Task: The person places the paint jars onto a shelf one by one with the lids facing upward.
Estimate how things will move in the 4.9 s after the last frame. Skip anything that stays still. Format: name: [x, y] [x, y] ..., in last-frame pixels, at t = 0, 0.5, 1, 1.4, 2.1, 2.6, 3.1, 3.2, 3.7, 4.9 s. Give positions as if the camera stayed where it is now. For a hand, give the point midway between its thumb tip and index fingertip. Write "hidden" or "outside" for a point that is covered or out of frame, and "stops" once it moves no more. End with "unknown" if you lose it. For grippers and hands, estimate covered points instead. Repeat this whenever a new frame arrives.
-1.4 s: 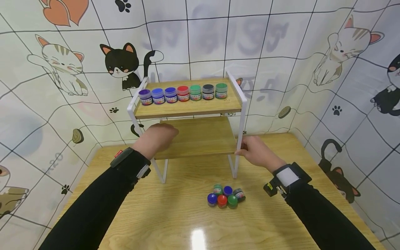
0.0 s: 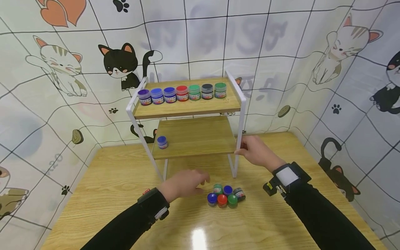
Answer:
small paint jar with dark blue lid: [212, 199] [212, 199] [213, 198] [209, 195] [203, 192] [203, 194] [203, 193] stops
left hand: [209, 189] [216, 199] [218, 200] [214, 199] [209, 194] [208, 196] [209, 195] [210, 195] [210, 193] [211, 190]

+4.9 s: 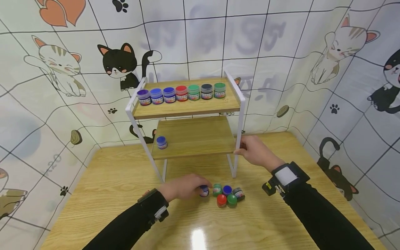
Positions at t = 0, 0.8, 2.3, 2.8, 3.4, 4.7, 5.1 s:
small paint jar with dark blue lid: [204, 190] [199, 181] [185, 144] [176, 140] [174, 141] hidden hidden
left hand: [210, 190] [206, 183] [191, 145] [181, 139] [177, 140] [189, 144] [198, 153]

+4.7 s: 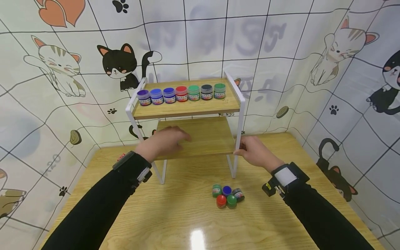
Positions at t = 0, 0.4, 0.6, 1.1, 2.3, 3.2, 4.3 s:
left hand: [189, 144] [197, 153] [202, 160] [211, 181] [221, 191] stops

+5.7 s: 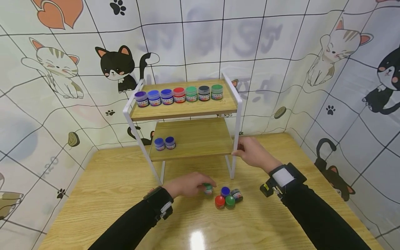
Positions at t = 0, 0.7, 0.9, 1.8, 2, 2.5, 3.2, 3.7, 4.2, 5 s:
small paint jar with green lid: [208, 189] [201, 186] [200, 182] [192, 148] [188, 144] [183, 140] stops
left hand: [213, 188] [207, 186] [205, 182] [196, 151] [193, 145] [188, 139] [187, 141] [187, 141] [189, 142] [162, 168]

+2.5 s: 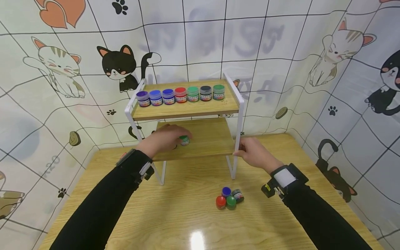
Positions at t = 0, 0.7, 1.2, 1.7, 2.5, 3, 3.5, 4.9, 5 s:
small paint jar with red lid: [221, 202] [221, 202] [221, 202] [221, 202] [221, 202] [221, 202] [221, 202] [210, 201] [210, 201]
left hand: [189, 139] [188, 141] [188, 141] [190, 143] [163, 168] [150, 163] [155, 159] stops
right hand: [236, 153] [236, 152] [237, 153] [237, 153] [238, 153] [246, 173] [221, 197] [212, 205] [211, 204]

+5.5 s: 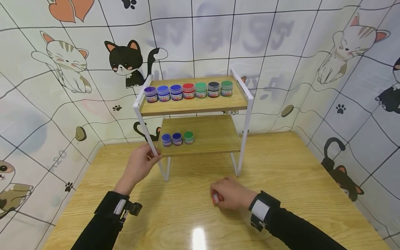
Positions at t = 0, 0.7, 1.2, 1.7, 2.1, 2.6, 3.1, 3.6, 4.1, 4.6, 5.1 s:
small paint jar with red lid: [217, 198] [215, 195] [215, 193] [215, 186] [213, 180] [211, 171] [207, 157] [204, 145] [202, 137] stops
right hand: [217, 200] [215, 200] [215, 195] [214, 187] [213, 181] [211, 173] [207, 158] [204, 145] [203, 137] stops

